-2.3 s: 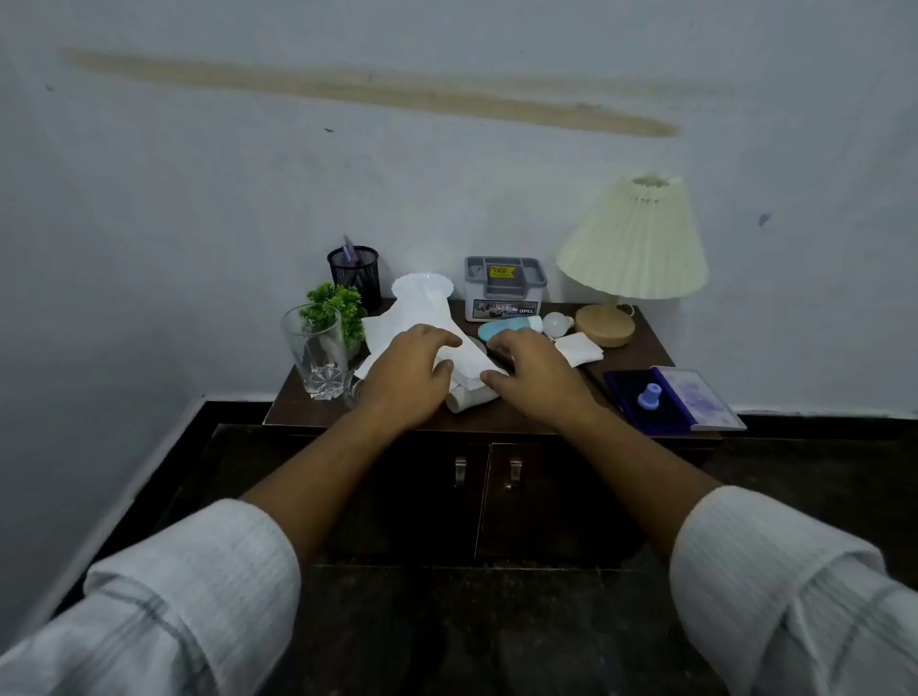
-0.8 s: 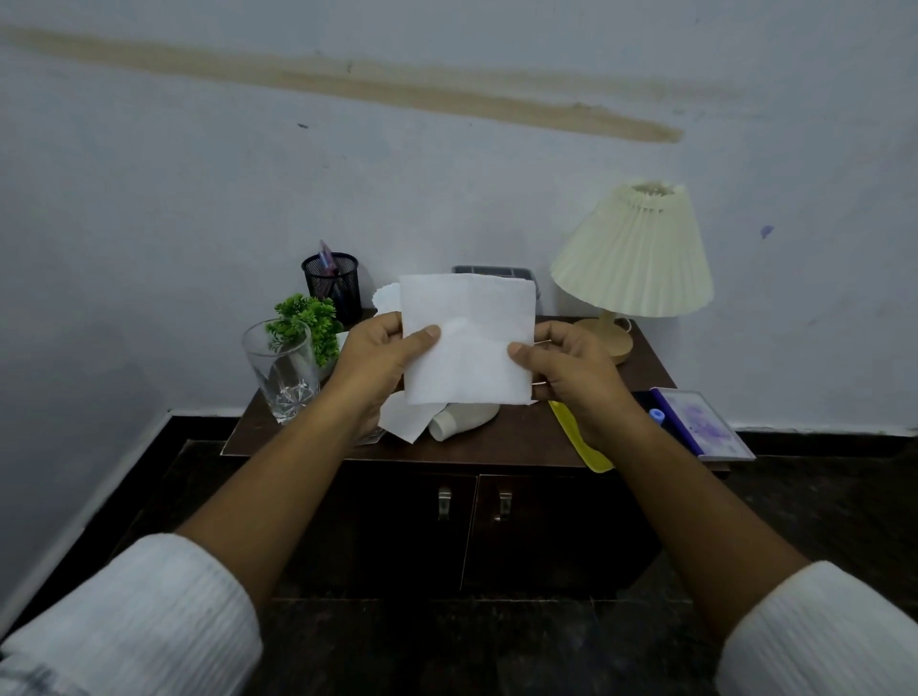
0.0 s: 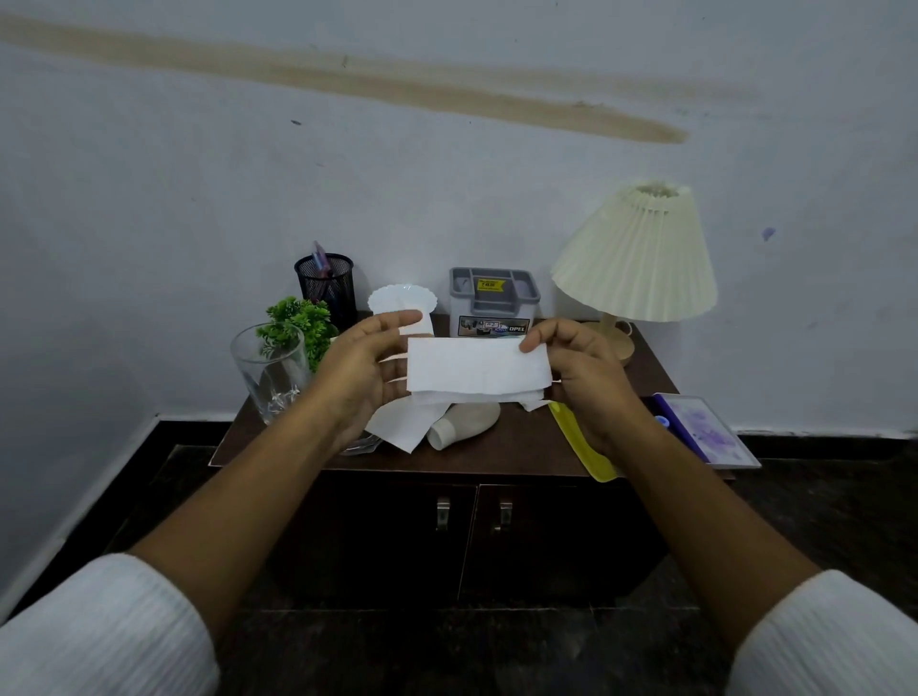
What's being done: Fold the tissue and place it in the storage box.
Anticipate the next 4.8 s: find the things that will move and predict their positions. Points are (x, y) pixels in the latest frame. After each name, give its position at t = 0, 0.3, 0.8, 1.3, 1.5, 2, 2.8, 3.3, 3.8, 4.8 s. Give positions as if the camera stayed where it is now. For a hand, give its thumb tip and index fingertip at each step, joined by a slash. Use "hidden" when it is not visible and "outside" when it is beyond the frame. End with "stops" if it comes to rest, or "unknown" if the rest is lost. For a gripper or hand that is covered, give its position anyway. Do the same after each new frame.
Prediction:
white paper tissue: (478, 367) (475, 374) (474, 373) (475, 366) (473, 355) (471, 331) (462, 306) (440, 297) (437, 304) (432, 300)
grey plastic storage box: (493, 301) (493, 301) (493, 301) (493, 301) (493, 301) (493, 301) (493, 301) (493, 301) (493, 302) (488, 320)
left hand: (408, 329)/(428, 329) (441, 368)/(445, 359) (467, 354)/(467, 345) (465, 332)/(466, 332) (462, 320)/(462, 324) (442, 286)/(446, 307) (454, 292)/(454, 290) (435, 278)/(444, 285) (433, 284)/(442, 291) (426, 277)/(434, 281)
right hand: (537, 359)/(522, 352) (544, 353)/(524, 344) (484, 358)/(484, 365) (482, 339)/(482, 344) (484, 337)/(484, 338) (511, 325)/(508, 325) (504, 313)/(501, 314) (530, 316)/(525, 288) (535, 324)/(534, 300) (508, 309)/(518, 289)

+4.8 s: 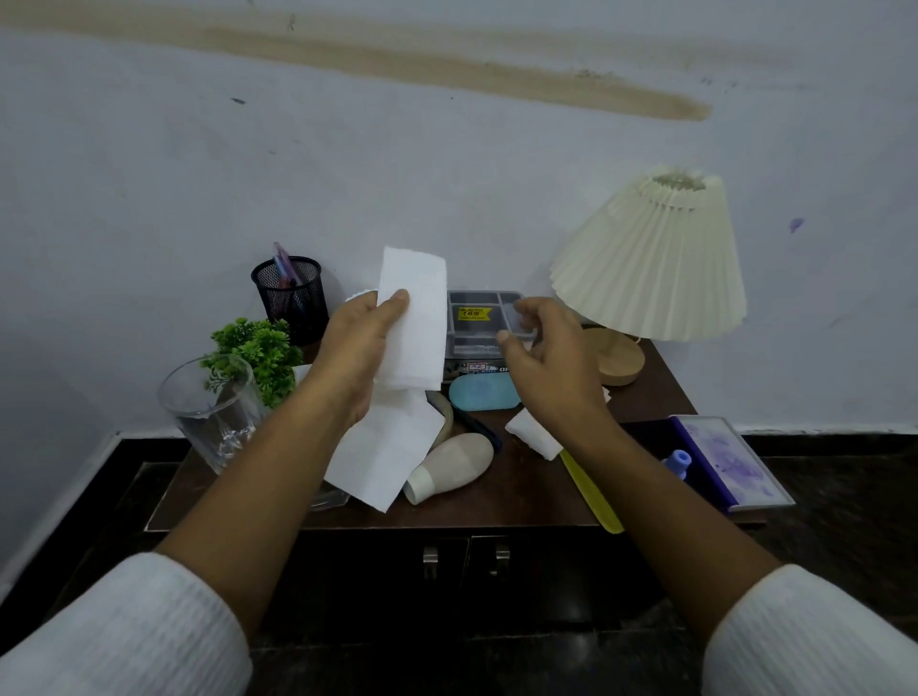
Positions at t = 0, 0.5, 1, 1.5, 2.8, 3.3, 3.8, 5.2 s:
white paper tissue: (412, 319) (449, 291) (468, 247) (475, 243) (468, 260) (471, 263) (469, 262) (471, 271)
left hand: (403, 292)/(414, 295) (426, 300)/(433, 290) (440, 284)/(459, 262) (442, 286)/(455, 256) (448, 300)/(459, 283) (439, 301)/(459, 290) (450, 297)/(460, 278) (442, 300)/(454, 286)
right hand: (502, 329)/(514, 304) (488, 314)/(495, 302) (499, 303)/(495, 260) (498, 306)/(499, 262) (495, 306)/(492, 275) (495, 298)/(495, 275) (490, 297)/(490, 280) (491, 303)/(489, 300)

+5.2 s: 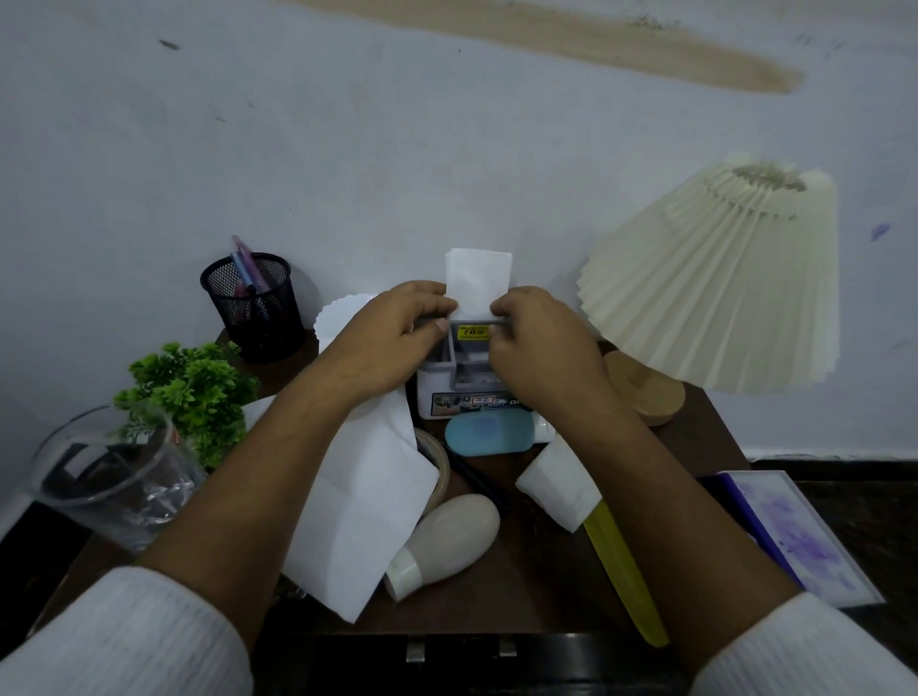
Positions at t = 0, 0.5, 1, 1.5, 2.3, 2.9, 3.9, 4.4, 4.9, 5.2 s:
white paper tissue: (361, 511) (361, 511) (361, 511) (361, 511) (343, 518) (364, 479) (442, 376) (446, 425) (410, 377) (437, 343)
left hand: (440, 319)/(456, 300) (416, 336)/(429, 305) (403, 352)/(419, 328) (353, 346)/(380, 344) (358, 450)/(385, 394) (378, 405)/(390, 373) (360, 298)/(388, 297) (429, 341)/(443, 333) (390, 278)/(413, 295) (422, 312)/(425, 282)
right hand: (501, 325)/(499, 318) (501, 345)/(507, 329) (524, 396)/(533, 380) (459, 387)/(463, 369) (403, 447)/(416, 430) (432, 384)/(437, 383) (537, 341)/(514, 330) (452, 358)/(457, 347) (443, 390)/(444, 367) (464, 336)/(473, 334)

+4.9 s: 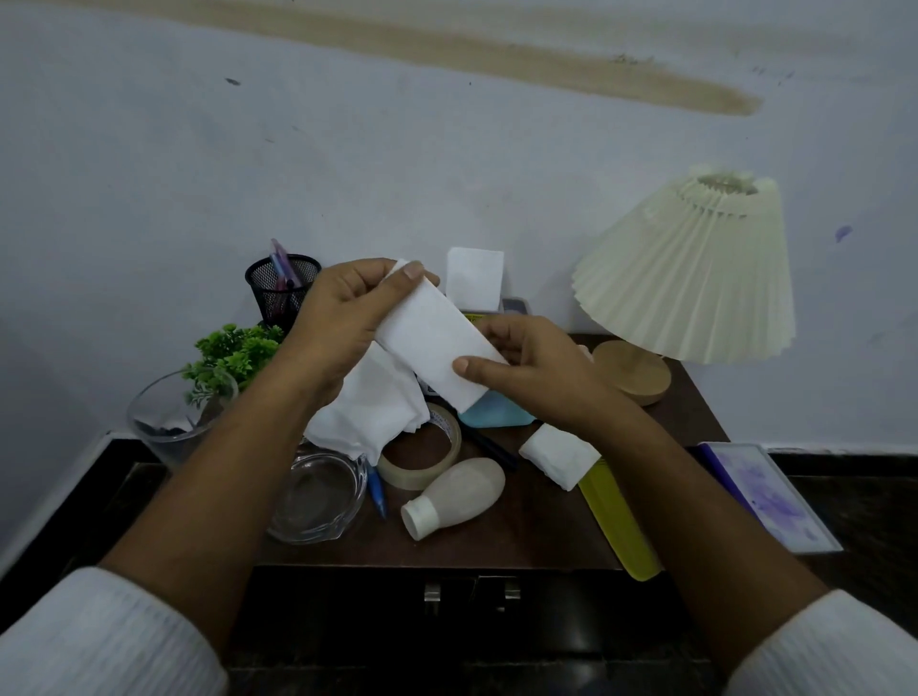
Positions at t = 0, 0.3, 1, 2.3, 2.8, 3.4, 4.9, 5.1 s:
white paper tissue: (435, 336) (456, 311) (467, 254) (431, 289) (410, 281) stops
white paper tissue: (364, 406) (364, 406) (364, 406) (364, 406) (346, 409) (408, 350) (434, 361) (442, 360)
left hand: (414, 267)/(432, 283) (440, 296)/(441, 273) (427, 287)/(451, 272) (408, 294)/(427, 288) (376, 312)/(390, 317) (414, 352)/(410, 329) (408, 311)/(411, 257) (404, 316)/(412, 283)
right hand: (456, 362)/(457, 346) (474, 318)/(482, 318) (447, 296)/(458, 280) (459, 314)/(446, 296) (372, 449)/(375, 405) (473, 294)/(482, 319) (502, 329)/(499, 304) (511, 320)/(510, 300)

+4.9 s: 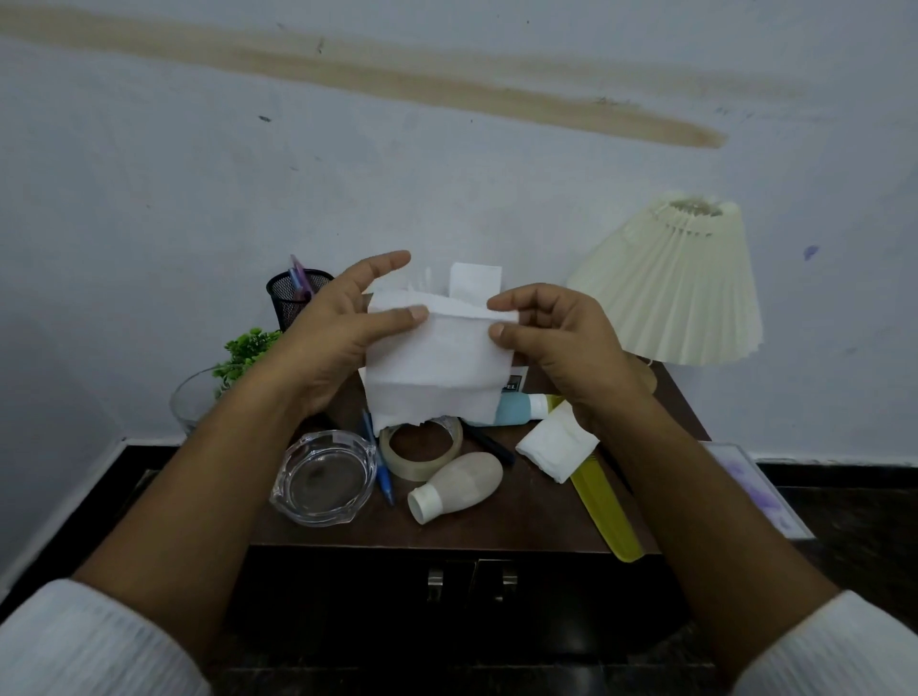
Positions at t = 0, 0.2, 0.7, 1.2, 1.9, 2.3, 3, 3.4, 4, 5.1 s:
white paper tissue: (439, 359) (446, 358) (441, 330) (455, 338) (454, 338) (445, 367) (452, 366) (467, 295) (486, 260) (481, 290)
left hand: (416, 314)/(420, 269) (413, 319)/(420, 291) (401, 279)/(406, 287) (422, 309)/(407, 281) (406, 309)/(408, 308) (421, 311)/(429, 309) (449, 346)/(454, 328) (438, 303)/(423, 280) (450, 301)/(467, 269) (456, 317)/(468, 294)
right hand: (498, 331)/(495, 309) (506, 323)/(505, 306) (500, 307)/(499, 297) (502, 315)/(511, 296) (491, 329)/(501, 321) (473, 355)/(475, 353) (487, 315)/(489, 296) (483, 326)/(493, 317) (512, 301)/(505, 272) (504, 327)/(494, 307)

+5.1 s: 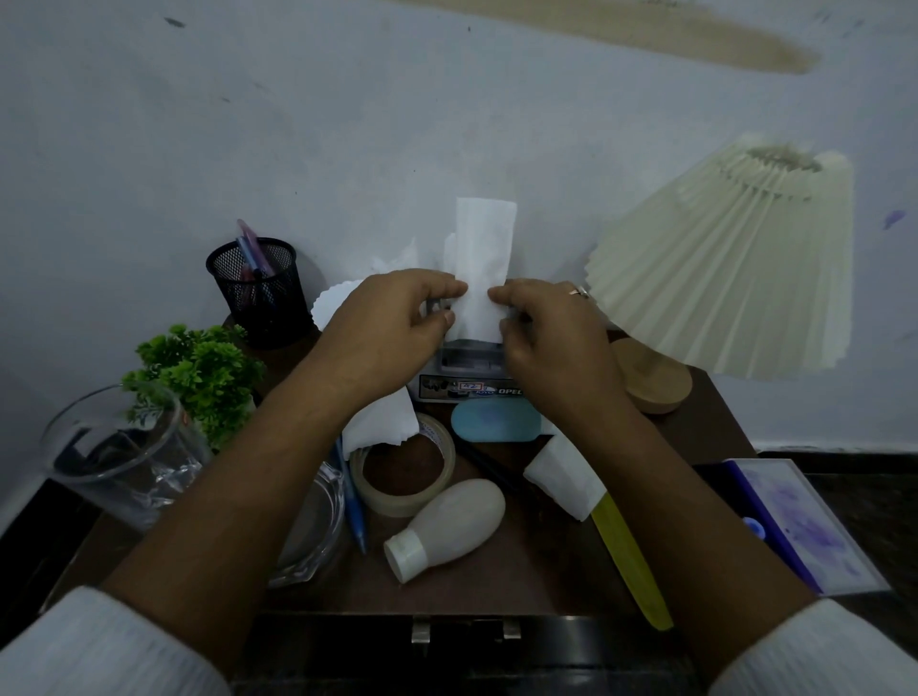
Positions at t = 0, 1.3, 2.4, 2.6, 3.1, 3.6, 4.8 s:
white paper tissue: (480, 270) (479, 293) (477, 308) (476, 302) (473, 305) (473, 305) hidden
white paper tissue: (380, 420) (380, 420) (380, 420) (380, 420) (380, 420) (380, 420) (444, 342)
left hand: (447, 308)/(464, 275) (449, 322)/(458, 297) (452, 325)/(458, 296) (452, 321)/(456, 284) (422, 345)/(410, 361) (385, 356)/(377, 373) (415, 319)/(415, 291)
right hand: (510, 318)/(497, 291) (495, 323)/(486, 309) (500, 336)/(486, 311) (505, 335)/(496, 297) (520, 374)/(527, 333) (485, 375)/(478, 337) (468, 346)/(472, 323)

